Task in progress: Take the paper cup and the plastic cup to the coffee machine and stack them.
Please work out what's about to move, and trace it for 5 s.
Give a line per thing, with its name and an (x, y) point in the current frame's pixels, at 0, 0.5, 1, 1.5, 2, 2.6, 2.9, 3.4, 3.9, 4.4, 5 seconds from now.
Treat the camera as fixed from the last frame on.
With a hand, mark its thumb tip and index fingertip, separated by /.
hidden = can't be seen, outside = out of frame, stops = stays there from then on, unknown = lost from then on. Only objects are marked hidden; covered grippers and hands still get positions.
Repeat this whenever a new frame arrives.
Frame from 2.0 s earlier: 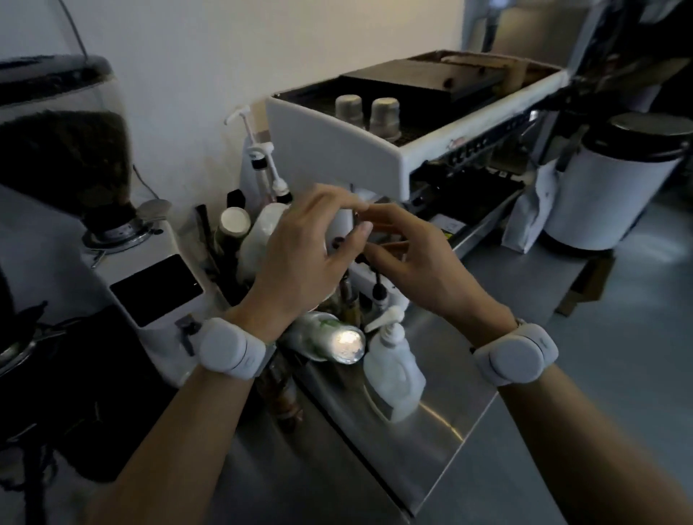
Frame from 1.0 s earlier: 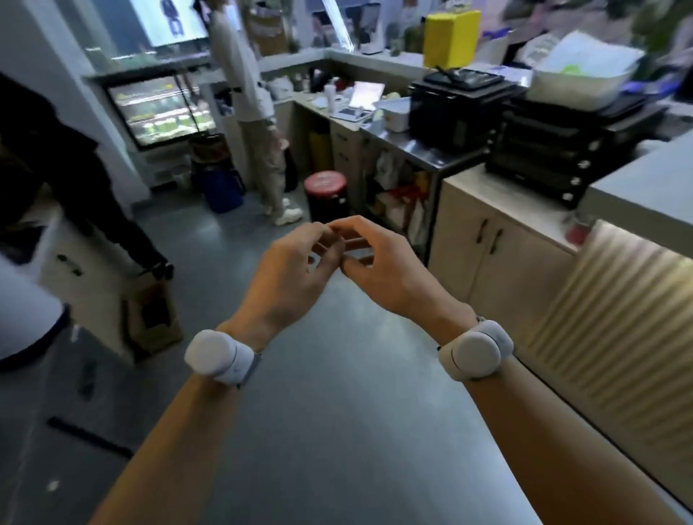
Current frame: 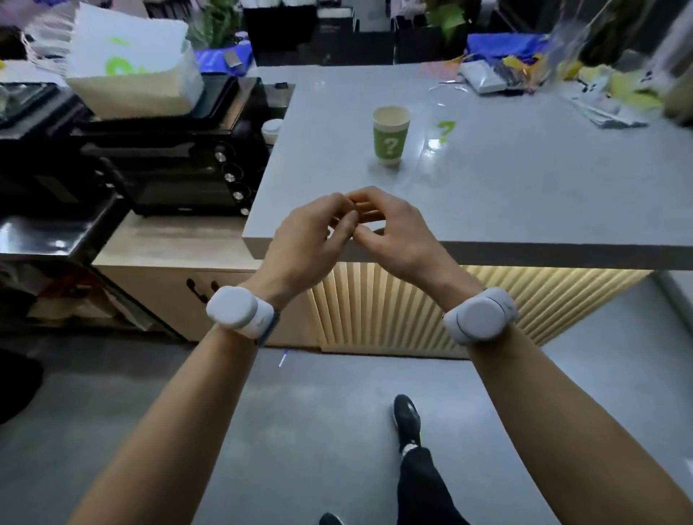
green and white paper cup: (390, 135) (390, 135) (389, 131) (352, 135) (161, 339) hidden hidden hidden hidden hidden hidden
clear plastic cup: (444, 119) (444, 119) (438, 115) (385, 123) (218, 267) hidden hidden hidden hidden hidden hidden
left hand: (354, 213)/(355, 217) (405, 138)/(390, 111) (403, 142)/(386, 115) (369, 145)/(341, 113) (202, 358)/(57, 353) unknown
right hand: (355, 221)/(346, 203) (435, 114)/(439, 95) (426, 115)/(444, 88) (377, 127)/(389, 92) (195, 321)/(187, 230) unknown

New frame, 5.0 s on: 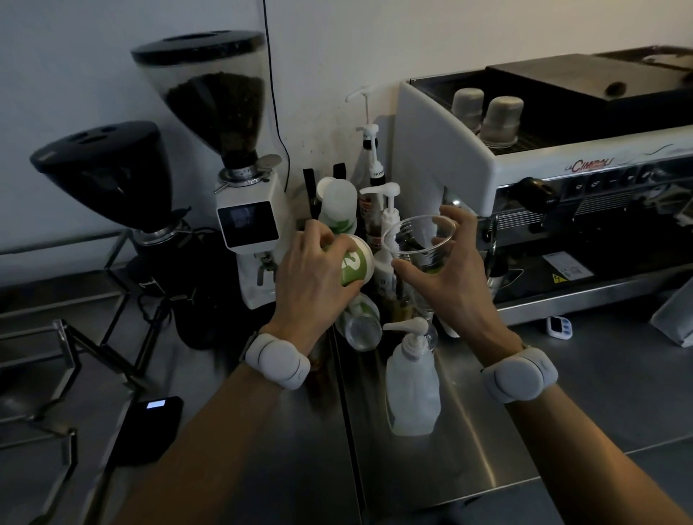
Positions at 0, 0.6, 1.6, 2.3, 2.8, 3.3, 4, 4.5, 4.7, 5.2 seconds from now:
clear plastic cup: (420, 253) (434, 243) (423, 237) (385, 273) (343, 339) (360, 351) (360, 326) stops
left hand: (357, 284)/(345, 250) (354, 280)/(363, 245) (382, 288)/(372, 238) (381, 305)/(379, 274) (367, 375)/(346, 325) (373, 390)/(368, 335) (371, 354)/(366, 300) stops
right hand: (394, 264)/(437, 213) (405, 252)/(449, 204) (397, 239)/(436, 195) (387, 242)/(398, 236) (376, 275)/(370, 304) (392, 289)/(393, 315) (396, 291)/(400, 308) (382, 291)/(382, 300) (380, 294)/(380, 303) (386, 299)/(384, 306)

